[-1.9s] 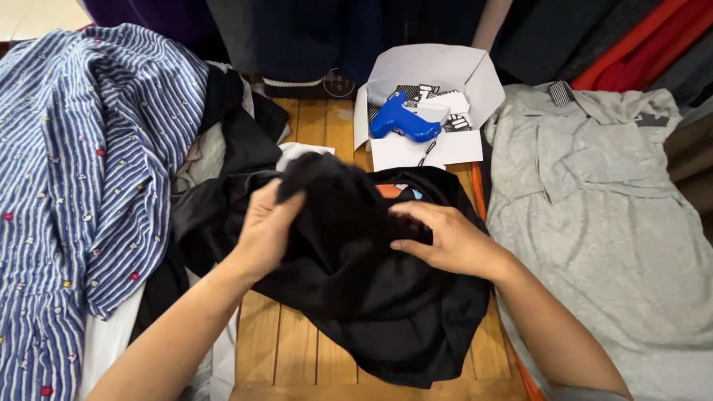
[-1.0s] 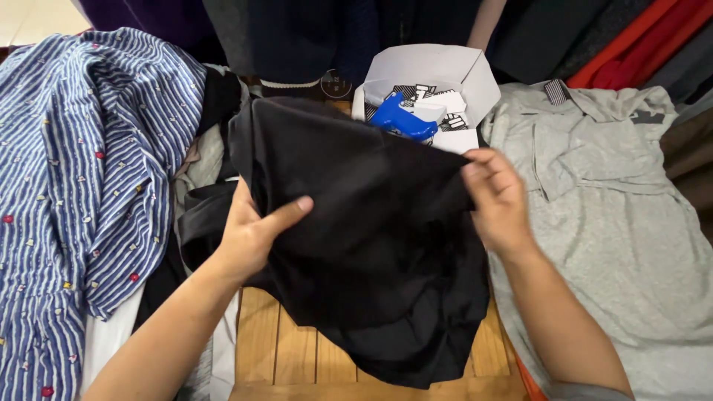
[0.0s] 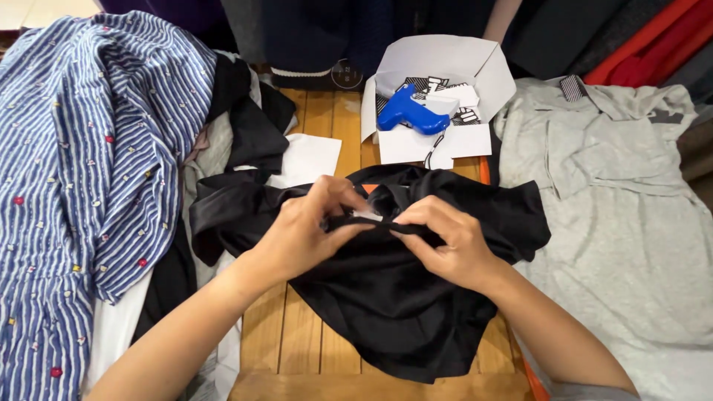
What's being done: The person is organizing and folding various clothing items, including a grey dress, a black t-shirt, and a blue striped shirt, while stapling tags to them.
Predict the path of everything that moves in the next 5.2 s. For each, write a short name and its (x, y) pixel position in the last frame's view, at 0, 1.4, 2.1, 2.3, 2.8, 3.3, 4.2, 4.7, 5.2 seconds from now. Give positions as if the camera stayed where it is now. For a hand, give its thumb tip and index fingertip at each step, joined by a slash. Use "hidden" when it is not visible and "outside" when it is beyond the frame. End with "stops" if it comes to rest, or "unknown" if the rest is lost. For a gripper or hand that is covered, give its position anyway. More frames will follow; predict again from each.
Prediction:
black printed t-shirt: (379, 267) (384, 265) (380, 267) (381, 268) (376, 260) (380, 254) (368, 287) (356, 313) (402, 292)
left hand: (367, 229)/(359, 196) (384, 238)/(387, 231) (381, 233)/(387, 235) (377, 246)/(378, 232) (322, 198)/(335, 185) (242, 173)/(256, 183) (259, 144)/(280, 122) (332, 188)/(344, 174) (387, 317)/(414, 291)
right hand: (395, 231)/(393, 224) (405, 235)/(400, 231) (401, 238)/(399, 238) (429, 185)/(430, 152) (443, 207)/(462, 205) (501, 186)/(512, 175) (406, 267)/(403, 257) (348, 208)/(334, 164) (526, 69)/(534, 71)

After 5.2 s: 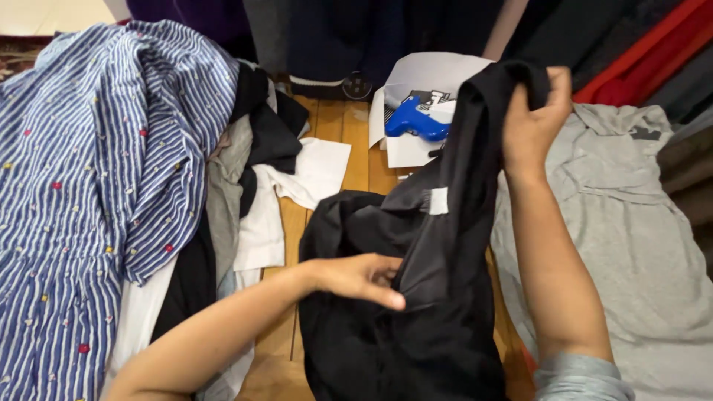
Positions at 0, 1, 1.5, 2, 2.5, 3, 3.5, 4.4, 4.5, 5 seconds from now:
black printed t-shirt: (412, 284) (401, 210) (389, 248) (370, 259) (374, 225) (372, 228) (369, 183) (379, 227) (376, 247) (370, 281)
left hand: (400, 305)/(423, 284) (239, 104)/(246, 103) (286, 160)/(278, 158) (341, 331)/(350, 268) (282, 171)/(287, 145) (325, 259)/(333, 238) (251, 135)/(245, 136) (181, 216)/(223, 216) (190, 262)/(235, 252) (299, 210)/(295, 180)
right hand: (526, 83)/(533, 84) (648, 209)/(645, 180) (529, 188)/(543, 182) (428, 331)/(414, 271) (463, 176)/(464, 166) (419, 298)/(411, 261) (520, 177)/(522, 149) (547, 251)/(528, 235) (540, 298)/(507, 285) (459, 211)/(459, 195)

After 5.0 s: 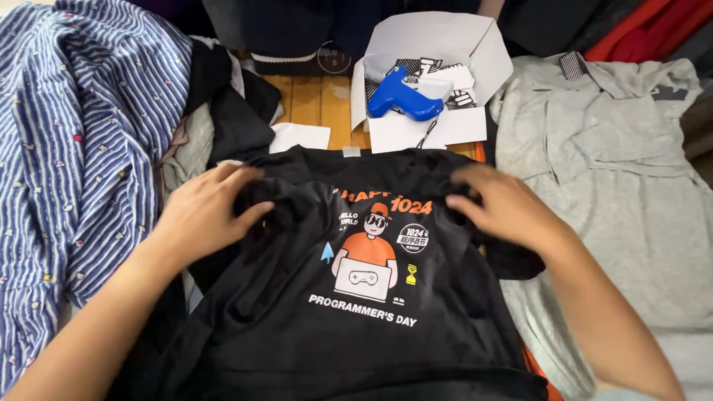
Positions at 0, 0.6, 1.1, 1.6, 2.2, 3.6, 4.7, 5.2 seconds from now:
black printed t-shirt: (356, 278) (362, 267) (364, 257) (364, 277) (361, 267) (368, 271) stops
blue tagging gun: (401, 97) (401, 97) (401, 97) (401, 97) (401, 97) (489, 112) (433, 173) (407, 189)
black-and-white striped tag: hidden hidden hidden hidden hidden hidden (368, 142) (360, 162)
left hand: (270, 210)/(263, 175) (266, 181)/(255, 165) (322, 259)/(320, 207) (300, 275)/(280, 269) (306, 179)/(298, 148) (434, 100)/(431, 81) (363, 156)/(361, 128) (351, 168)/(352, 146)
right hand: (449, 201)/(450, 180) (467, 174)/(468, 165) (421, 262)/(415, 215) (439, 236)/(435, 226) (417, 140)/(425, 130) (458, 125)/(464, 119) (406, 182)/(410, 168) (385, 200)/(391, 195)

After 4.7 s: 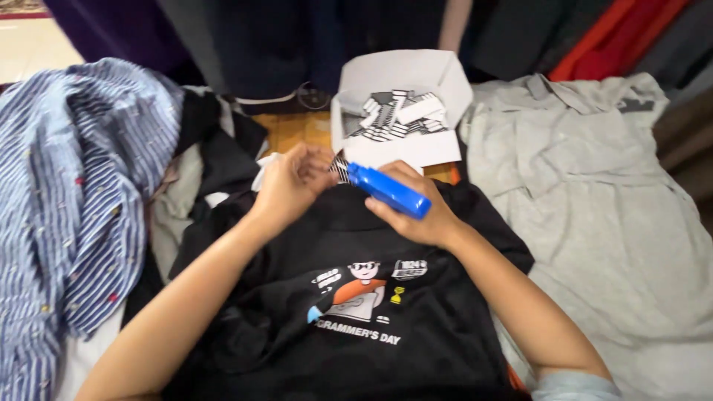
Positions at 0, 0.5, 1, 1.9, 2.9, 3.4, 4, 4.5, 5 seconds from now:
black printed t-shirt: (351, 295) (351, 295) (351, 295) (356, 292) (354, 288) (353, 283) stops
blue tagging gun: (388, 190) (367, 206) (388, 191) (394, 186) (391, 190) (384, 192) (385, 200) (391, 195) (402, 197)
black-and-white striped tag: (340, 167) (330, 185) (356, 189) (371, 192) (366, 200) (359, 181) hidden hidden hidden
left hand: (336, 180)/(332, 155) (323, 191)/(323, 172) (331, 188)/(336, 170) (343, 193)/(341, 188) (347, 195)/(349, 186) (349, 173)/(351, 162) (354, 172)/(350, 158) (351, 174)/(355, 167) (359, 181)/(364, 170)
right hand: (370, 201)/(373, 188) (352, 219)/(358, 214) (372, 208)/(372, 193) (387, 208)/(390, 200) (380, 211)/(382, 207) (373, 202)/(377, 191) (370, 198)/(379, 194) (370, 195)/(374, 193) (376, 195)/(385, 208)

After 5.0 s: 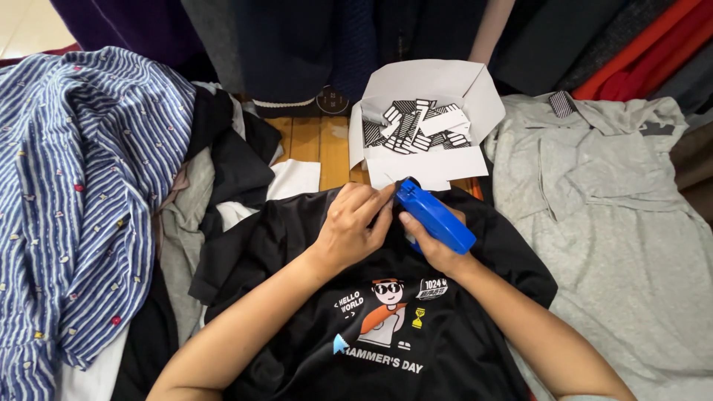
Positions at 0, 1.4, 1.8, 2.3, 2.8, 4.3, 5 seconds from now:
blue tagging gun: (433, 217) (433, 200) (401, 134) (408, 136) stops
black-and-white striped tag: hidden (369, 189) (367, 192) (366, 190) (368, 200) (371, 193) (381, 212)
left hand: (389, 199)/(396, 188) (350, 159)/(355, 174) (357, 177)/(358, 174) (355, 173)/(356, 170) (348, 193)/(346, 190) (358, 179)/(362, 177) (309, 198)/(305, 190)
right hand: (403, 213)/(411, 226) (416, 199)/(427, 192) (419, 155)/(415, 122) (390, 211)/(398, 208) (415, 224)/(415, 220) (395, 205)/(385, 188) (496, 162)/(479, 150)

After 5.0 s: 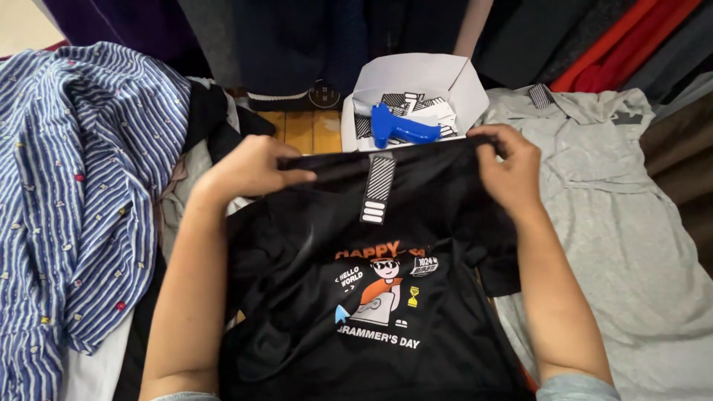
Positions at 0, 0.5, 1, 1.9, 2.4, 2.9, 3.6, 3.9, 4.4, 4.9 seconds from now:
black printed t-shirt: (368, 278) (366, 278) (362, 254) (365, 285) (359, 259) (368, 284) (349, 214) (351, 218) (350, 227) (370, 203)
black-and-white striped tag: (378, 189) (371, 189) (375, 159) (368, 183) (368, 183) (368, 183) hidden hidden hidden hidden
left hand: (307, 181)/(302, 174) (262, 193)/(257, 177) (170, 79)/(166, 95) (279, 319)/(236, 312) (236, 244)/(238, 247) (156, 288)/(157, 254) (225, 167)/(208, 125) (245, 186)/(208, 156) (258, 195)/(229, 170) (244, 147)/(244, 142)
right hand: (483, 144)/(468, 133) (499, 170)/(502, 172) (515, 173)/(525, 172) (471, 318)/(492, 312) (485, 264)/(483, 239) (572, 274)/(573, 259) (479, 180)/(496, 151) (464, 188)/(490, 166) (443, 201)/(460, 196) (524, 153)/(534, 147)

